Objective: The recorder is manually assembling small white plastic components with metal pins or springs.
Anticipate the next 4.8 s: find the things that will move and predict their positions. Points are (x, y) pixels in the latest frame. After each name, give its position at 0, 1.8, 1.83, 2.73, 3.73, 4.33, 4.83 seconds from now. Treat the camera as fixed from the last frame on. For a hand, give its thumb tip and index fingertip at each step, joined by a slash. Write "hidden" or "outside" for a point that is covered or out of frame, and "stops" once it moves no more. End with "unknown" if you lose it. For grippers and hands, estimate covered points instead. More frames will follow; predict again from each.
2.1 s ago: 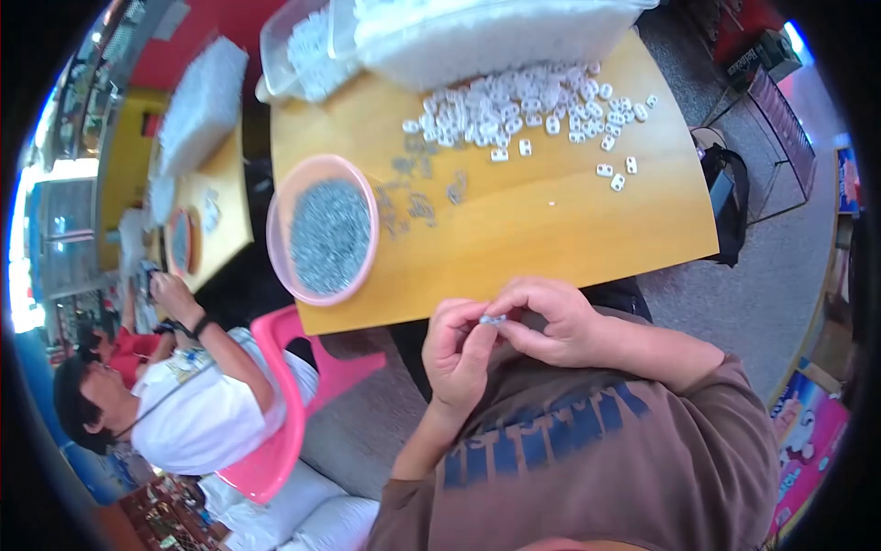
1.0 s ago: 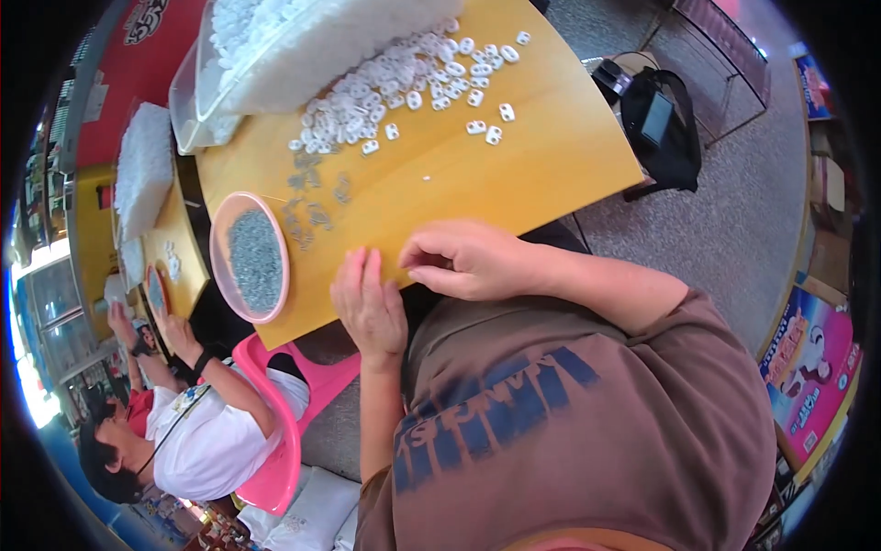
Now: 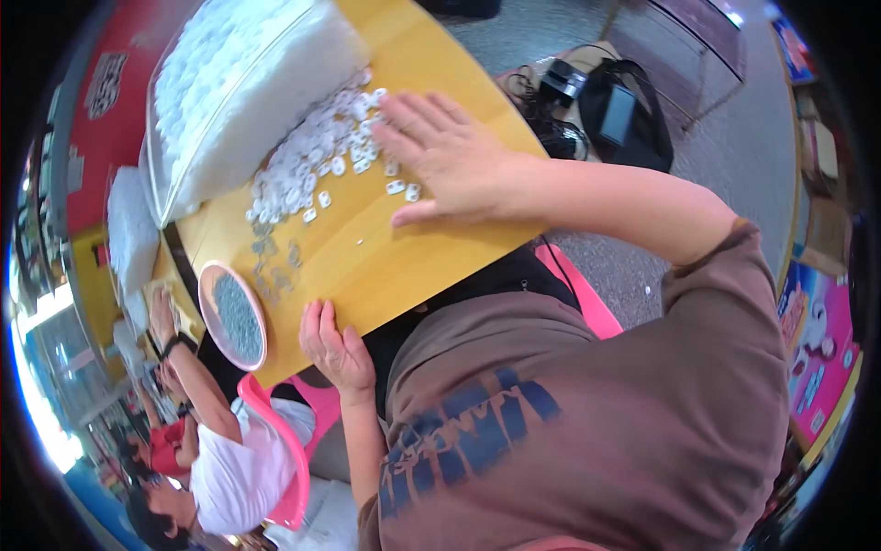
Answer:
pile of white plastic parts: (324, 149) (307, 149) (307, 149) (311, 163) (321, 180) (325, 171) (342, 161)
left hand: (344, 327)/(324, 307) (371, 169)/(338, 128) (368, 167)/(339, 130) (352, 184)/(335, 154) (301, 271)/(291, 254) (343, 287)/(316, 252) (341, 294)/(308, 261)
right hand: (400, 219)/(383, 121) (331, 156)/(326, 125) (329, 155)/(324, 125) (326, 192)/(317, 143) (317, 214)/(277, 203) (330, 211)/(297, 204) (359, 248)/(311, 228)

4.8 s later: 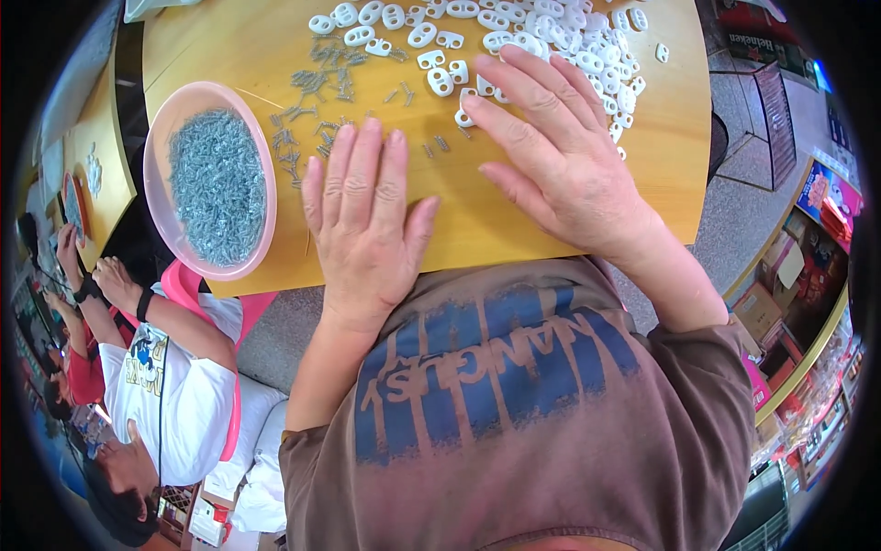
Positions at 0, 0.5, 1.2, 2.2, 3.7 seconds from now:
loose pile of metal springs: (317, 110) (321, 117) (321, 117) (331, 65) (365, 101)
left hand: (430, 202)/(408, 137) (453, 214)/(437, 145) (396, 142)/(405, 105) (433, 141)/(370, 71) (427, 154)/(346, 80)
right hand: (513, 162)/(479, 102) (523, 138)/(509, 88) (525, 133)/(513, 87) (525, 131)/(517, 86) unknown

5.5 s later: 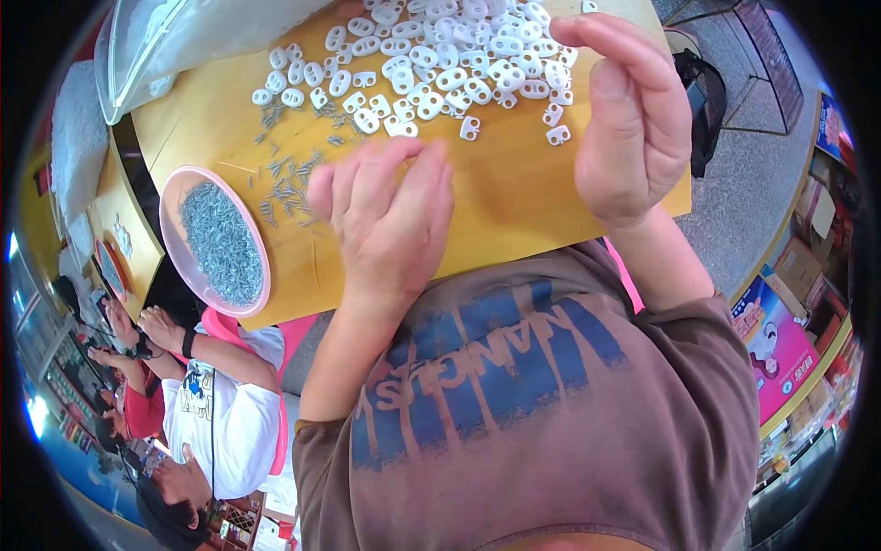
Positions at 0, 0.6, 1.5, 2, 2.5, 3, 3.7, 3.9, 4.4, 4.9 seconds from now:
white plastic cord lock insert: hidden hidden hidden hidden (330, 280) (327, 284) (308, 316) (311, 322) (318, 318) (324, 314)
small metal spring: hidden hidden hidden hidden hidden hidden (325, 303) (324, 317) (327, 320) (330, 323)
left hand: (435, 176)/(435, 155) (452, 147)/(450, 133) (501, 143)/(503, 136) (497, 218)/(497, 204) (327, 285)/(321, 280) (320, 291)/(316, 272) (294, 322)/(286, 290) (316, 330)/(295, 307) (332, 311)/(316, 302) (319, 325)/(297, 289)
right hand: (614, 77)/(588, 32) (585, 85)/(565, 43) (561, 76)/(526, 46) (538, 78)/(506, 57) (433, 199)/(400, 191) (413, 214)/(380, 206) (333, 299)/(303, 256) (330, 313)/(300, 262) (332, 321)/(306, 274) (337, 323)/(314, 277)

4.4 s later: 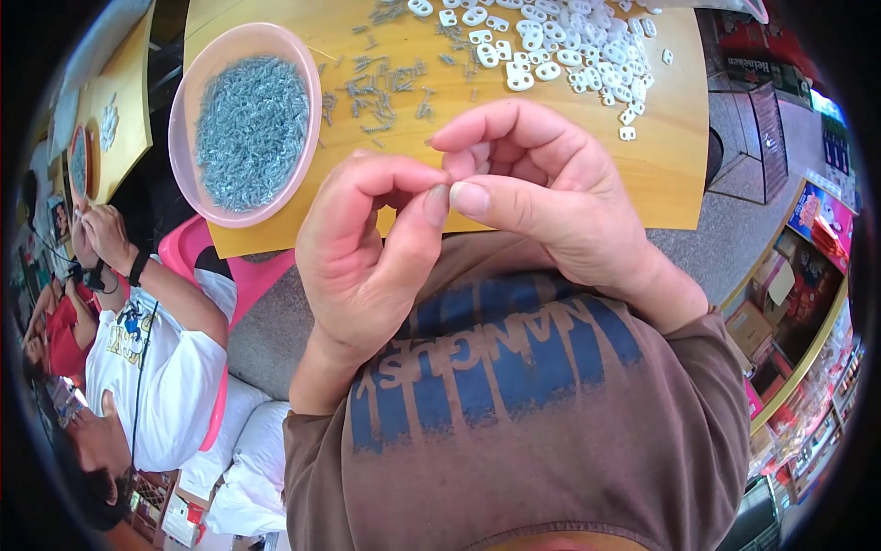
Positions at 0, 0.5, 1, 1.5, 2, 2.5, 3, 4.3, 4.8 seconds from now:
white plastic cord lock insert: (438, 191) (445, 189) (445, 190) (462, 187) (464, 172) (440, 153) (447, 140) (509, 146) (537, 139)
small metal spring: (458, 193) (467, 194) (470, 192) (462, 176) (456, 165) (451, 155) (455, 139) (524, 149) (554, 136)
white oval cord lock shell: hidden hidden hidden hidden hidden hidden hidden (589, 101) (571, 128)
left hand: (439, 198)/(432, 177) (429, 204)/(423, 150) (437, 205)/(414, 159) (452, 203)/(432, 166) (454, 186)/(447, 159) (430, 158)/(427, 137) (435, 148)/(436, 127) (485, 152)/(499, 101) (529, 157)/(522, 95)
right hand: (469, 193)/(442, 138) (488, 191)/(467, 137) (496, 190)/(476, 138) (498, 194)/(486, 146) (494, 179)/(483, 145) (571, 155)/(566, 127) (621, 119)/(623, 99) (618, 82)/(563, 69) (606, 100)/(553, 90)

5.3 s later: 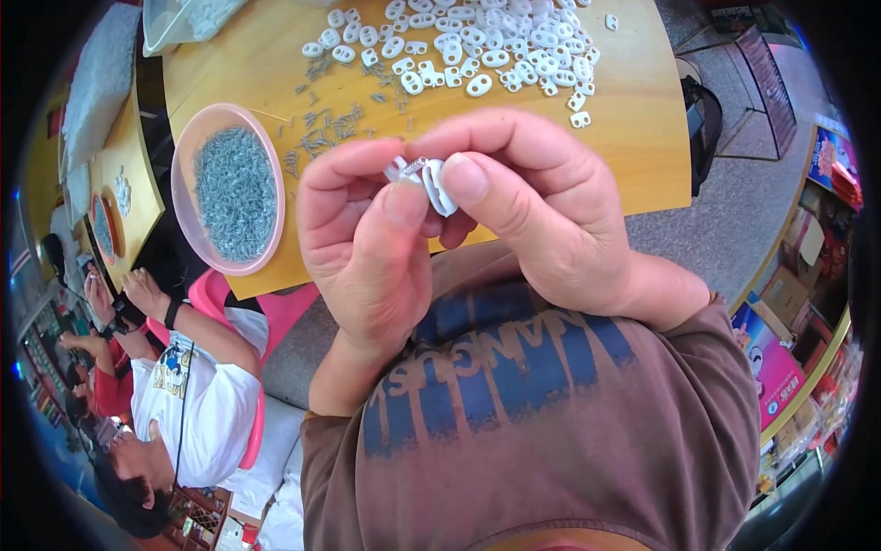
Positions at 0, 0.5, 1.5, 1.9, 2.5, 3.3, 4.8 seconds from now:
white plastic cord lock insert: (402, 172) (421, 165) (417, 172) (417, 176) (424, 180) (410, 191) (423, 186)
small metal spring: (414, 167) (440, 164) (433, 170) (435, 174) (439, 180) (429, 188) (439, 184)
white oval cord lock shell: (439, 187) (469, 148) (450, 161) (454, 163) (455, 177) stops
left hand: (400, 189)/(375, 141) (422, 184)/(399, 131) (428, 186)/(405, 144) (428, 190)/(405, 152) (428, 198)/(405, 161) (401, 207)/(373, 170) (424, 203)/(404, 168)
right hand: (467, 164)/(422, 152) (494, 118)/(456, 113) (468, 156)/(454, 131) (475, 157)/(457, 133) (475, 169)/(456, 144) (500, 137)/(452, 131) (487, 152)/(457, 137)

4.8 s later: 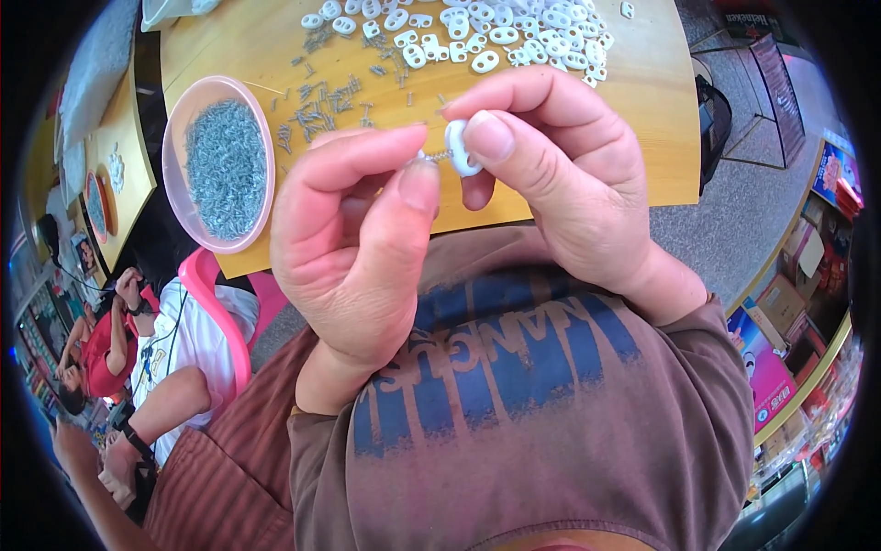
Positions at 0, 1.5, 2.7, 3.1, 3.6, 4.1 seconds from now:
white plastic cord lock insert: (418, 158) hidden (419, 168) (424, 173) (421, 181) (412, 181)
small metal spring: (436, 157) (443, 168) (437, 169) (444, 174) (443, 182) (436, 182)
white oval cord lock shell: (461, 147) (462, 160) (467, 165) (470, 176) stops
left hand: (419, 178)/(398, 138) (426, 188)/(411, 149) (403, 182)/(390, 139) (419, 189)/(399, 146) (413, 199)/(399, 148) (407, 200)/(392, 150)
right hand: (492, 123)/(459, 106) (491, 152)/(463, 119) (497, 171)/(449, 137) (500, 145)/(444, 145) (503, 136)/(441, 136) (497, 207)/(459, 140)

